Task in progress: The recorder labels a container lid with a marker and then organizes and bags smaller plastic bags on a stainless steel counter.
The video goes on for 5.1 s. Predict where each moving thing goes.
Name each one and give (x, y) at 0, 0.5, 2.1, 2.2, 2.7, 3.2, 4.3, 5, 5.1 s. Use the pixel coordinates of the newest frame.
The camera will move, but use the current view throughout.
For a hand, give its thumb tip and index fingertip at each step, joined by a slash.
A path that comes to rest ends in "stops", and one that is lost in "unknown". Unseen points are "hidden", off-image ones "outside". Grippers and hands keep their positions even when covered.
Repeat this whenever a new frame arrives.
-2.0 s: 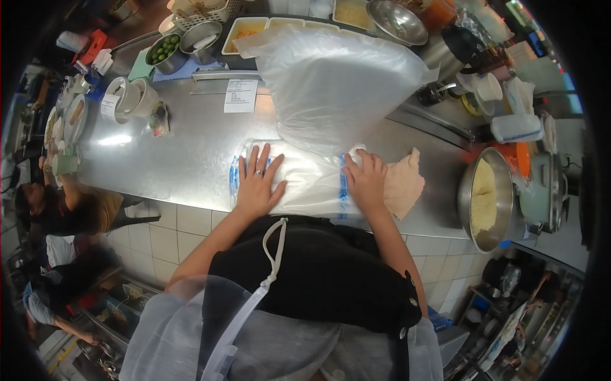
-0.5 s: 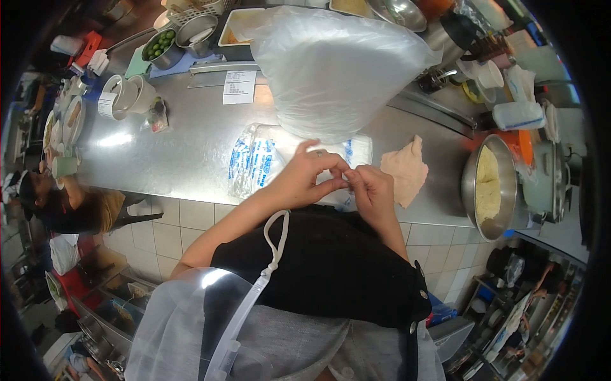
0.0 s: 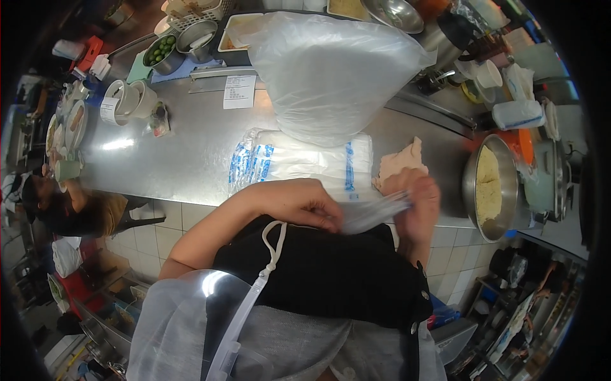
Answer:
clear plastic bag with blue stripe: (370, 213) (325, 165) (351, 66) stops
clear plastic bag with blue stripe: hidden hidden (320, 173) (320, 173) (325, 176) (344, 185) (358, 195) (360, 201) (359, 196)
left hand: (333, 228)/(330, 226) (269, 131)/(250, 131) (284, 130)/(281, 121) (290, 156)/(284, 136) (313, 178)/(321, 151) (318, 170)/(313, 166) (358, 189)/(353, 188) (360, 196)/(361, 192) (357, 185)/(358, 185)
right hand: (426, 179)/(405, 198) (384, 160)/(387, 164) (363, 138)/(374, 128) (357, 160)/(367, 145) (343, 203)/(341, 199) (395, 174)/(402, 167) (363, 171)/(369, 185) (375, 169)/(370, 178) (379, 165)/(371, 177)

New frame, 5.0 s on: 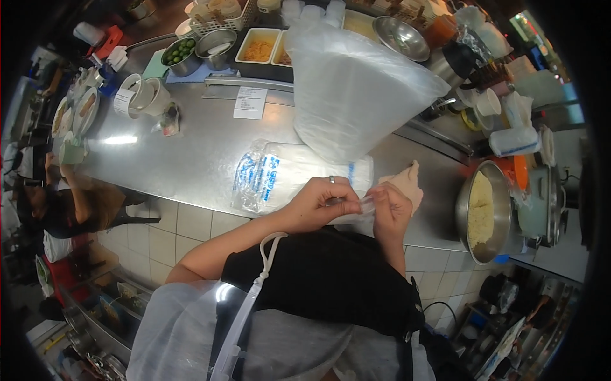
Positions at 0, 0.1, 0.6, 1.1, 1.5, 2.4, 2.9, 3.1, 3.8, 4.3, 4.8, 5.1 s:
clear plastic bag with blue stripe: (357, 215) (356, 210) (363, 228) (333, 172) (359, 94) stops
clear plastic bag with blue stripe: hidden hidden hidden hidden (309, 185) (314, 183) (321, 184) (328, 188) (330, 195) (333, 198) (327, 199) (325, 196)
left hand: (357, 212)/(358, 209) (355, 201)/(355, 202) (350, 226)/(341, 231) (309, 126)/(310, 123) (326, 68)/(323, 69) (279, 152)/(280, 149) (298, 191)/(308, 172) (321, 197)/(337, 183) (339, 192)/(341, 184) (334, 194)/(335, 187) (340, 195)/(338, 182) (337, 187)/(332, 174)
right hand: (372, 187)/(368, 196) (377, 184)/(368, 195) (403, 217)/(397, 223) (411, 194)/(409, 188) (389, 109)/(387, 105) (373, 171)/(377, 165) (354, 203)/(351, 191) (342, 221)/(339, 210) (357, 191)/(361, 192) (355, 194)/(359, 191) (346, 199)/(354, 186) (352, 201)/(351, 194)

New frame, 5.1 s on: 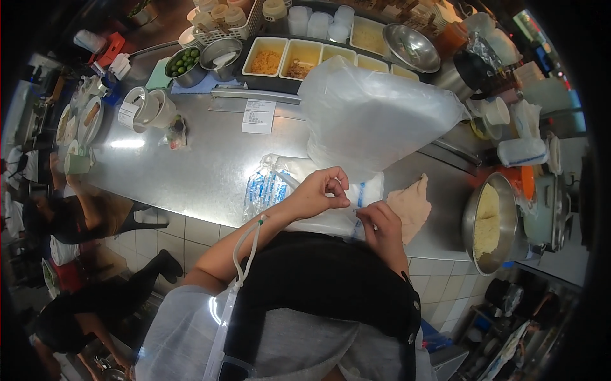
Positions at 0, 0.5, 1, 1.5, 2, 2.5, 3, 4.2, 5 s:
clear plastic bag with blue stripe: (336, 217) (332, 224) (333, 224) (335, 226) (332, 248) (331, 265) (372, 279) (366, 315) (449, 305)
left hand: (347, 206)/(343, 193) (353, 207)/(346, 197) (356, 202)/(344, 191) (356, 200)/(359, 192) (361, 209)/(363, 197) (364, 208)/(360, 203) (354, 213)/(354, 207) (348, 204)/(342, 208) (310, 120)/(295, 121)
right hand: (361, 219)/(361, 213) (356, 228)/(356, 224) (354, 214)/(355, 210) (363, 207)/(371, 202) (376, 204)/(380, 208) (373, 212)/(377, 214) (364, 209)/(365, 213) (367, 213)/(354, 214) (437, 153)/(437, 159)

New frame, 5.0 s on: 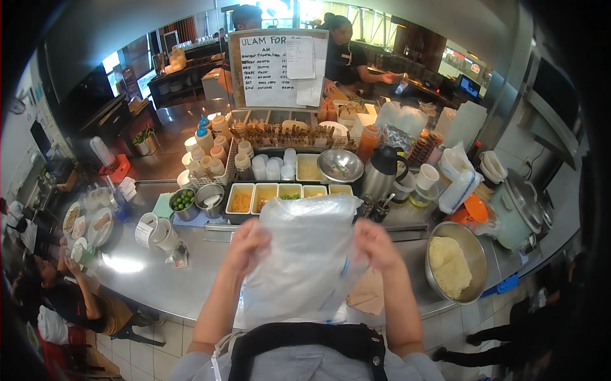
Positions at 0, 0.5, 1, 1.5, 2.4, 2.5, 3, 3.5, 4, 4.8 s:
clear plastic bag with blue stripe: (301, 271) (303, 236) stops
clear plastic bag with blue stripe: hidden (299, 300) (298, 300) (304, 303) (309, 312) (306, 313) (305, 305) (310, 313) (313, 315) (325, 322)
left hand: (266, 237)/(258, 239) (284, 240)/(284, 234) (266, 271)/(266, 267) (291, 302)/(294, 285) (304, 310)/(304, 304) (301, 310)/(305, 303) (284, 290)/(280, 287) (316, 303)/(316, 296) (318, 304)/(319, 298) (313, 329)/(308, 332)
right hand: (354, 235)/(357, 238) (325, 249)/(325, 249) (336, 281)/(340, 279) (322, 302)/(320, 293) (316, 313)/(315, 301) (318, 315)/(319, 310) (338, 290)/(342, 289) (324, 297)/(327, 297) (324, 301)/(327, 303) (342, 298)/(334, 313)

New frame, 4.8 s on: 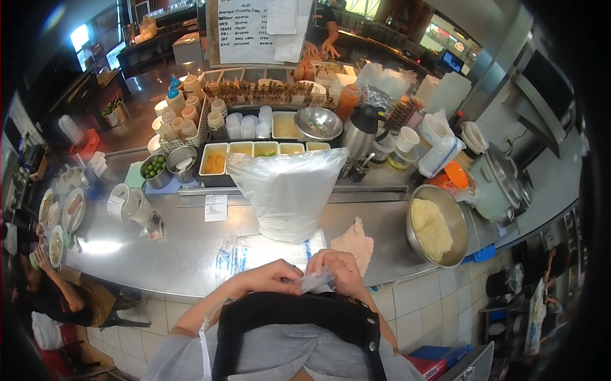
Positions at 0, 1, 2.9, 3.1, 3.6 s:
clear plastic bag with blue stripe: (315, 282) (294, 205) (294, 187) stops
clear plastic bag with blue stripe: hidden (285, 267) (285, 267) (288, 268) (307, 276)
left hand: (300, 291)/(295, 295) (265, 206)/(265, 199) (270, 269)/(270, 246) (271, 269)/(272, 254) (267, 281)/(265, 271)
right hand: (329, 257)/(321, 273) (312, 204)/(312, 202) (305, 278)/(304, 274) (301, 296)/(300, 293) (336, 250)/(345, 234)

